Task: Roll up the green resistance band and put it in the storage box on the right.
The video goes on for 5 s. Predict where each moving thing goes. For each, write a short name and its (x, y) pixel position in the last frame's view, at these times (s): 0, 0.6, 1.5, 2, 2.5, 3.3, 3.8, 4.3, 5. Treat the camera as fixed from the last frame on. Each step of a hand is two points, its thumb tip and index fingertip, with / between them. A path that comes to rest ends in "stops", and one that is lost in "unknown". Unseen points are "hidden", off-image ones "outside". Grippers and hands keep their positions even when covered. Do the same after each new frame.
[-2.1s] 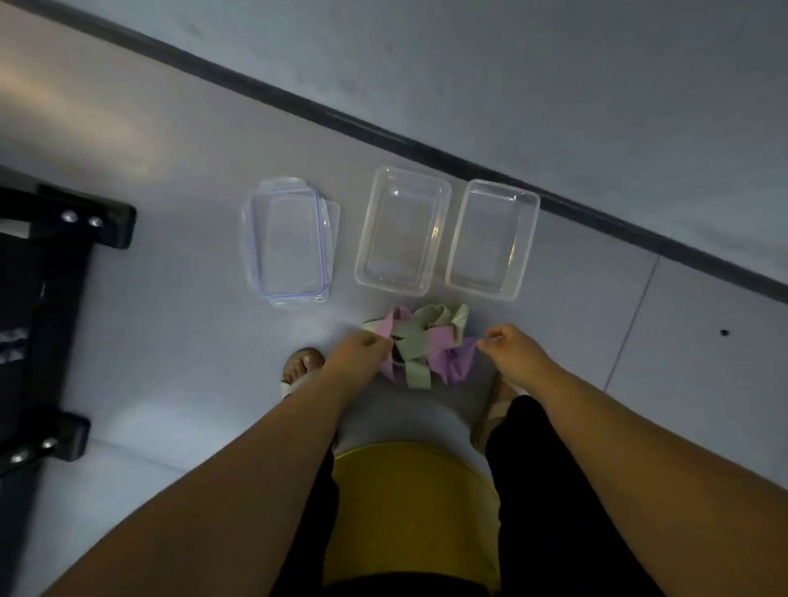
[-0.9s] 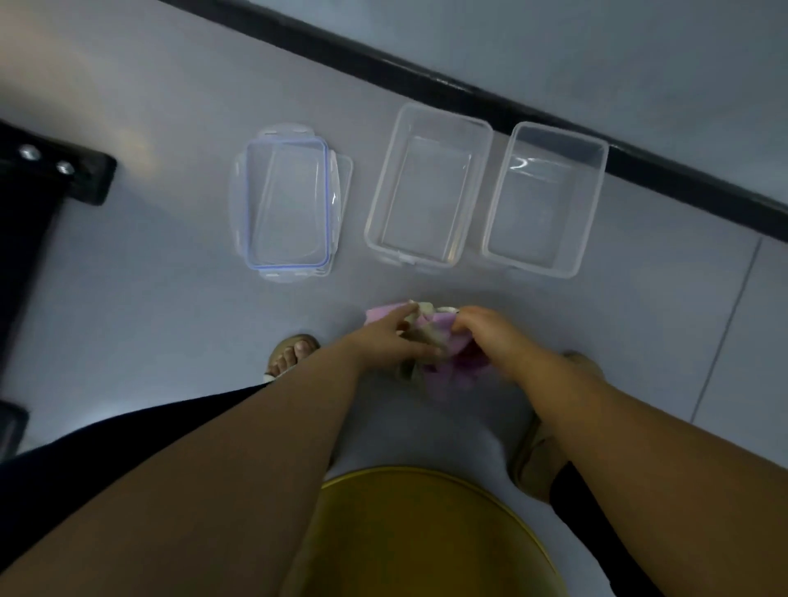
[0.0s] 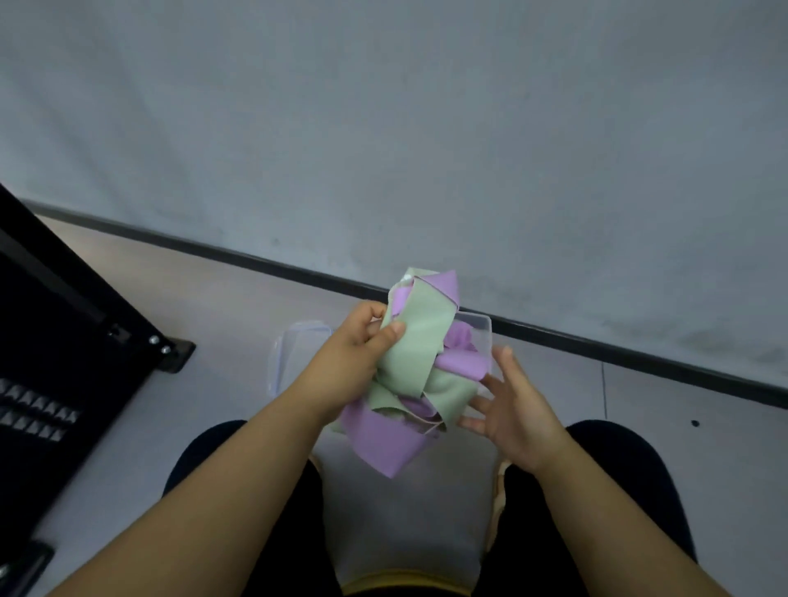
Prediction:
tangle of green and purple bands: (416, 367) (415, 406) (397, 394) (423, 414) (412, 439) (414, 440) (398, 466) (397, 467) (426, 449)
left hand: (400, 320)/(402, 322) (356, 325)/(376, 347) (339, 275)/(333, 278) (422, 350)/(379, 287) (398, 357)/(400, 362) (387, 370)/(396, 380) (395, 355)/(403, 374) (362, 367)/(382, 378) (403, 394)/(425, 400)
right hand: (500, 346)/(469, 342) (533, 356)/(495, 334) (486, 338)/(477, 362) (510, 292)/(477, 293) (518, 316)/(524, 302) (520, 335)/(512, 339) (447, 366)/(439, 366) (474, 387)/(465, 367) (516, 339)/(518, 352)

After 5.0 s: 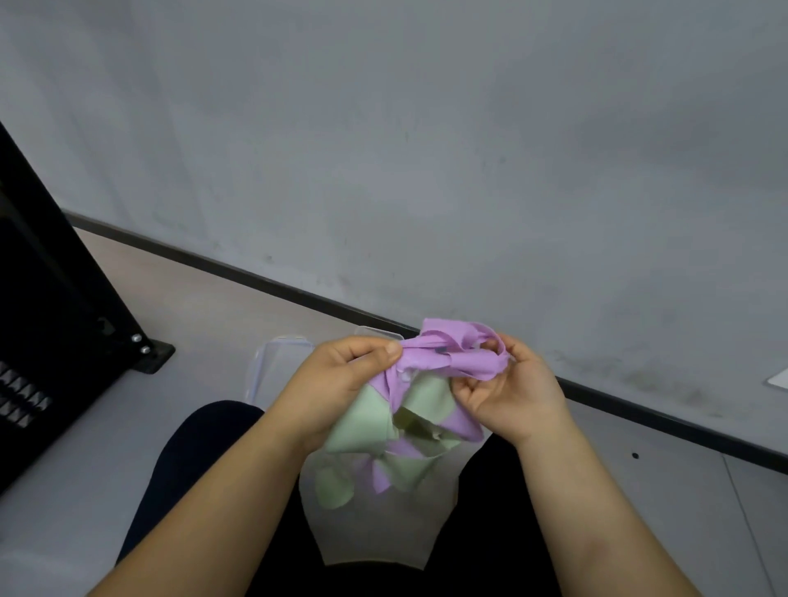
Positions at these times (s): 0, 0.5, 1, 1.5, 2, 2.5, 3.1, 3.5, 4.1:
green resistance band: hidden hidden hidden hidden hidden hidden (456, 400) (466, 391) (449, 379)
tangle of green and purple bands: (412, 396) (396, 382) (404, 398) (396, 386) (393, 364) (392, 383) (391, 388) (400, 400) (430, 392)
purple resistance band: hidden (414, 505) (443, 449) (420, 425) (371, 453) (412, 540) stops
left hand: (400, 351)/(415, 360) (375, 296)/(425, 307) (367, 383)/(377, 390) (343, 355)/(363, 355) (387, 318)/(407, 312) (369, 321)/(389, 322) (337, 377)/(337, 366) (351, 421)/(338, 373) (433, 422)/(430, 398)
right hand: (483, 332)/(483, 337) (451, 396)/(407, 399) (459, 360)/(445, 356) (483, 377)/(475, 365) (466, 375)/(459, 360) (448, 379)/(437, 387) (493, 355)/(484, 347) (483, 332)/(479, 332) (462, 328)/(449, 326)

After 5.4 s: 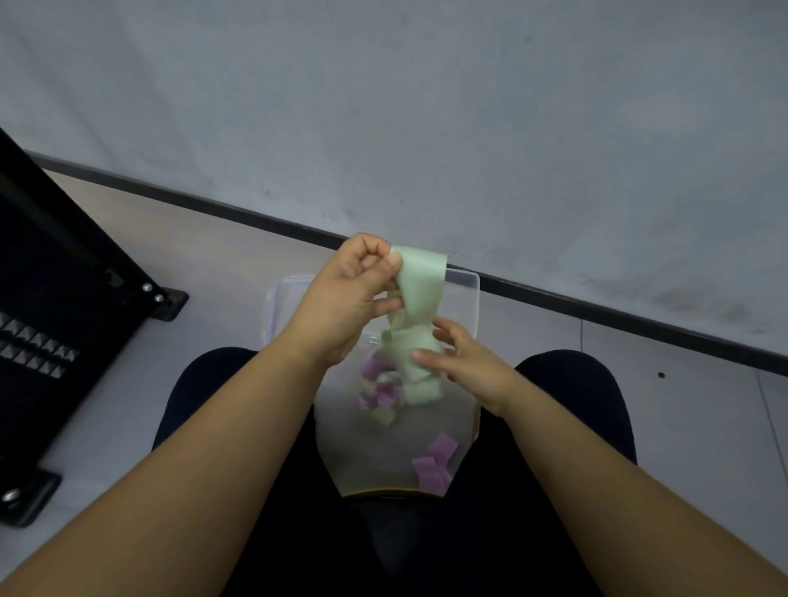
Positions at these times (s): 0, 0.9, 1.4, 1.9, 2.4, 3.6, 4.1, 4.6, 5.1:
green resistance band: (419, 295) (432, 324) (425, 338) (427, 311) (437, 313) (407, 350) (442, 304) (444, 280) (431, 283)
tangle of green and purple bands: (392, 375) (405, 401) (366, 381) (378, 402) (362, 402) (353, 382) stops
left hand: (396, 255)/(393, 257) (397, 331)/(398, 339) (344, 302)/(346, 312) (359, 331)/(363, 341) (384, 352)/(374, 332) (386, 331)/(375, 348) (391, 285)/(409, 304) (405, 174)/(400, 194) (348, 48)/(341, 52)
right hand: (409, 352)/(423, 319) (435, 283)/(433, 293) (442, 318)/(437, 311) (430, 266)/(421, 250) (423, 287)/(420, 281) (458, 335)/(458, 341) (478, 280)/(487, 283) (462, 233)/(461, 231) (470, 321)/(456, 322)

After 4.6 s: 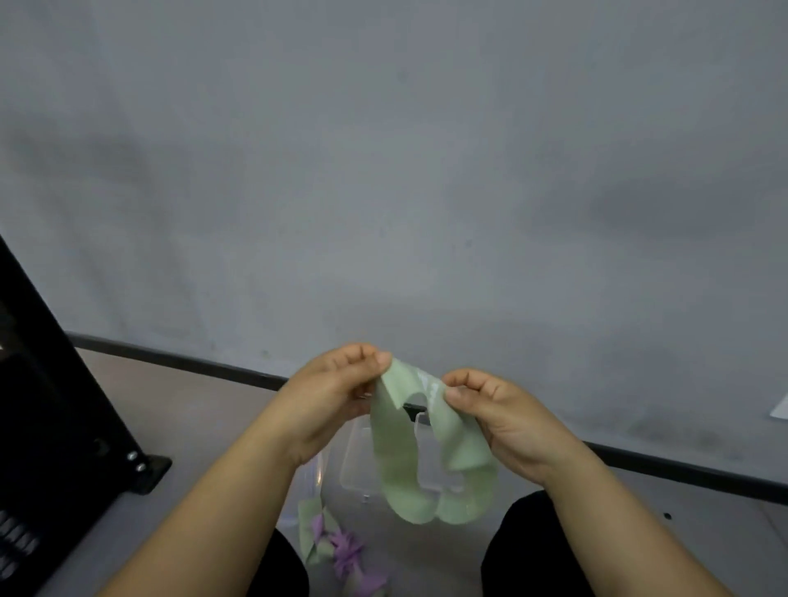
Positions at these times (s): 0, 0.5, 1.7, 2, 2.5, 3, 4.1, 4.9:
green resistance band: (425, 431) (416, 434) (351, 387) (390, 383) (390, 378) (393, 389) (387, 373) (390, 379)
left hand: (392, 361)/(390, 373) (356, 297)/(353, 303) (398, 347)/(403, 346) (392, 354)/(387, 342) (389, 369)/(391, 367) (388, 370)/(390, 364) (388, 361)/(391, 356) (388, 367)/(392, 358)
right hand: (433, 395)/(433, 392) (451, 464)/(440, 466) (382, 360)/(378, 346) (383, 361)/(387, 366) (398, 361)/(393, 357) (393, 365)/(390, 364) (392, 358)/(390, 357) (394, 367)/(392, 359)

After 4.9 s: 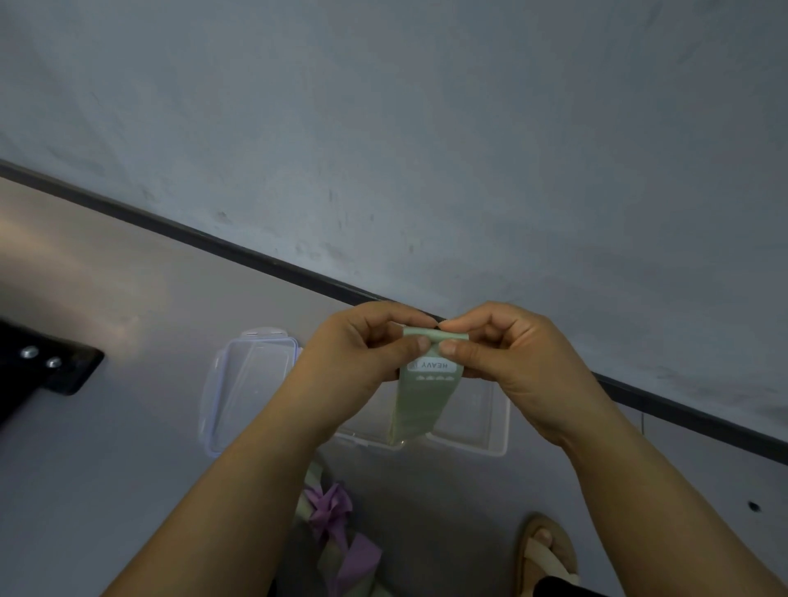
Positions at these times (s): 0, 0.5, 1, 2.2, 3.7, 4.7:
green resistance band: (427, 379) (422, 379) (430, 366) (420, 372) (414, 434) (423, 350)
left hand: (425, 341)/(440, 328) (420, 337)/(442, 322) (436, 340)/(442, 323) (427, 333)/(430, 311) (444, 399)/(456, 403) (419, 323)/(424, 310)
right hand: (440, 346)/(438, 331) (446, 342)/(435, 329) (433, 345)/(440, 322) (433, 343)/(437, 315) (453, 457)/(409, 367) (435, 333)/(434, 311)

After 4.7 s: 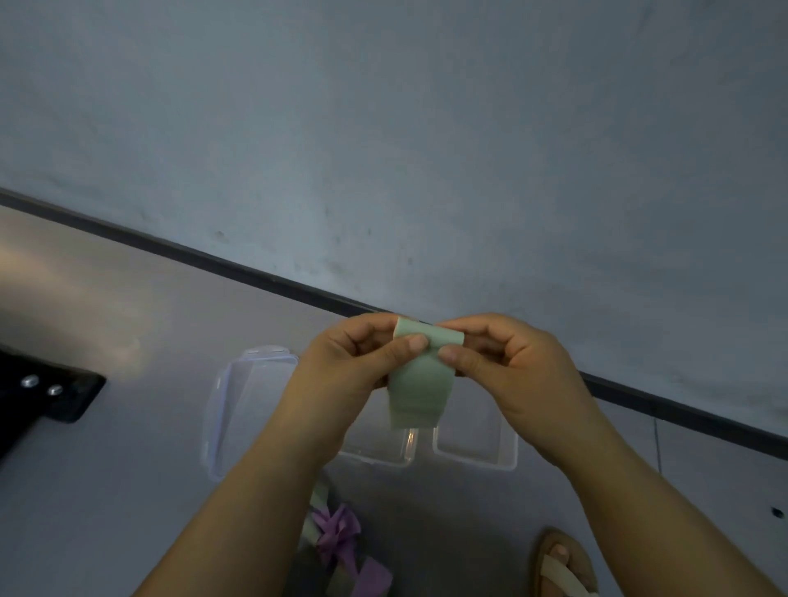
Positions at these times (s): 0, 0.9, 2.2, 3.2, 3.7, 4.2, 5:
green resistance band: (424, 372) (431, 380) (429, 365) (411, 426) (435, 412) (433, 392) (417, 421)
left hand: (419, 345)/(423, 329) (429, 364)/(436, 331) (435, 351)/(438, 346) (450, 408)/(452, 386) (456, 413)/(446, 393) (462, 398)/(447, 382) (471, 415)/(457, 399)
right hand: (436, 353)/(433, 331) (453, 354)/(436, 330) (458, 345)/(445, 322) (443, 463)/(415, 356) (497, 442)/(449, 345) (480, 439)/(447, 342) (442, 447)/(429, 368)

